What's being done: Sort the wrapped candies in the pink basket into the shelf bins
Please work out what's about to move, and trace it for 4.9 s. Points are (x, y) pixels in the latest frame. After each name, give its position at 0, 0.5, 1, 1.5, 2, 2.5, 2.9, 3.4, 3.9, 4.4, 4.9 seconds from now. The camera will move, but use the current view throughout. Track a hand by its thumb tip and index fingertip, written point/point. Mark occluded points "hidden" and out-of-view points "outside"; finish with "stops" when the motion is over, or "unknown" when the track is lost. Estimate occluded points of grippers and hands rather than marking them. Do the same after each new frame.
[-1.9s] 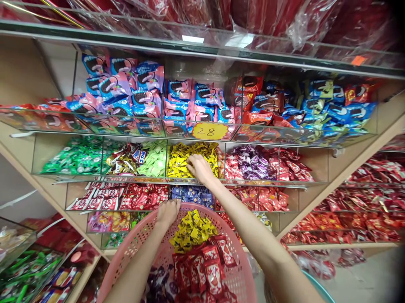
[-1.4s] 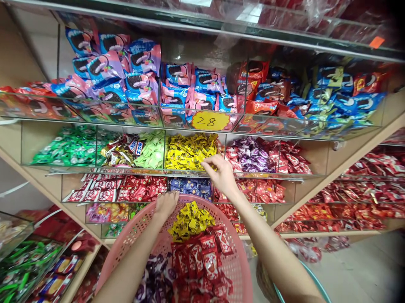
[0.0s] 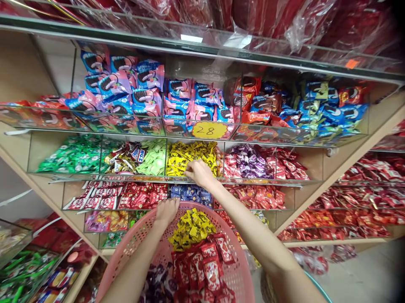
pink plastic basket: (177, 261) (175, 268) (176, 271) (177, 270) (177, 269) (176, 269) (176, 270) (175, 266) (175, 263) (176, 267) (176, 269)
yellow wrapped candy: (187, 173) (205, 168) (183, 214) hidden hidden hidden hidden hidden hidden hidden hidden
right hand: (186, 172)/(188, 173) (205, 167)/(203, 170) (188, 212)/(186, 214) (177, 219)/(177, 223) (180, 218)/(180, 218) (177, 219)/(176, 217) (178, 220)/(177, 218) (180, 219)/(180, 217) (189, 169)/(194, 164) (193, 169)/(194, 162) (185, 227)/(181, 221)

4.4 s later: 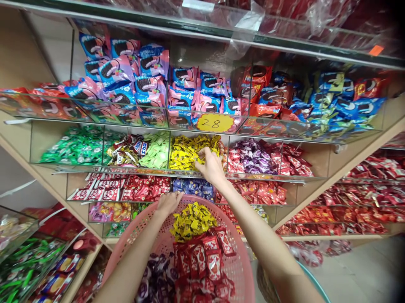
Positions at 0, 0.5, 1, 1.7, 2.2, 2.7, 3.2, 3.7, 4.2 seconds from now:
pink plastic basket: (178, 257) (178, 258) (177, 253) (177, 249) (178, 253) (178, 257) (178, 257) (178, 253) (178, 253)
yellow wrapped candy: hidden hidden hidden hidden (187, 154) (186, 207) hidden hidden hidden
right hand: (196, 163)/(197, 156) (187, 219)/(183, 213) (182, 213)/(182, 208) (178, 159)/(181, 151) (185, 155)/(184, 152) (187, 210)/(186, 208) (187, 208)/(186, 208) (186, 187)/(188, 190) (190, 159)/(188, 155)

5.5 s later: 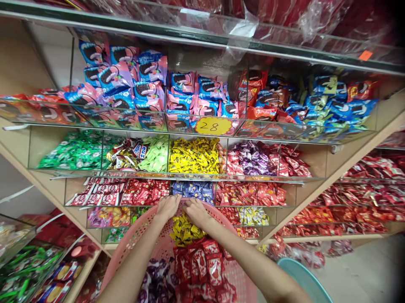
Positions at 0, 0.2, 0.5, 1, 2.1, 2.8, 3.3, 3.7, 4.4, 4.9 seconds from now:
yellow wrapped candy: hidden hidden (183, 162) (178, 159) (188, 212) hidden hidden hidden hidden hidden
yellow wrapped candy: hidden hidden hidden hidden hidden hidden hidden hidden (201, 151) (198, 212)
right hand: (186, 211)/(186, 212) (182, 206)/(183, 205) (182, 164)/(180, 162) (176, 163)/(176, 157) (192, 215)/(187, 209) (200, 208)/(195, 208) (202, 205)/(198, 207) (194, 157)/(191, 152) (200, 154)/(196, 152) (197, 211)/(196, 215)

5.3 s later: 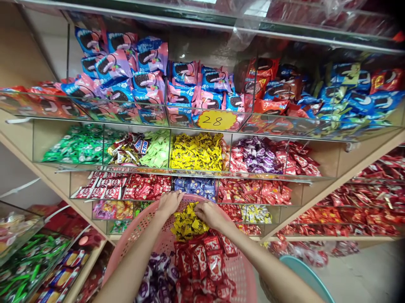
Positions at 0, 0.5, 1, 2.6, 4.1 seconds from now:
right hand: (197, 213)/(196, 216) (198, 212)/(197, 215) (197, 175)/(196, 175) (198, 229)/(197, 232) (205, 158)/(203, 157)

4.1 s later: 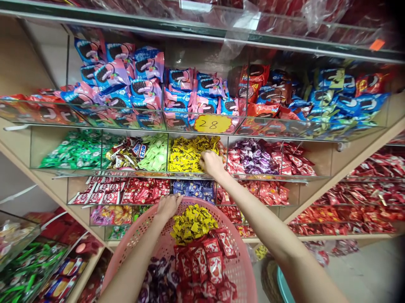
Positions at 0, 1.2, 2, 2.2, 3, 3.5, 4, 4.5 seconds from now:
yellow wrapped candy: hidden hidden hidden hidden (201, 160) (190, 209) (196, 213) hidden
right hand: (203, 160)/(201, 160) (187, 204)/(186, 207) (185, 203)/(188, 206) (189, 176)/(192, 181) (201, 157)/(199, 158) (192, 208)/(192, 212) (201, 214)/(199, 216) (195, 204)/(193, 205)

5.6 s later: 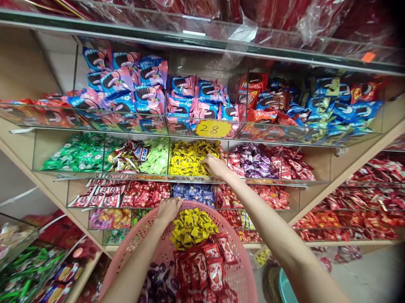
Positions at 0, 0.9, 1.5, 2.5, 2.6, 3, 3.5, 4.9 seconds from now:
pink plastic basket: (178, 260) (178, 267) (178, 267) (177, 267) (177, 267) (177, 266) (176, 262) (178, 268)
yellow wrapped candy: hidden hidden hidden hidden hidden hidden (210, 167) (198, 206)

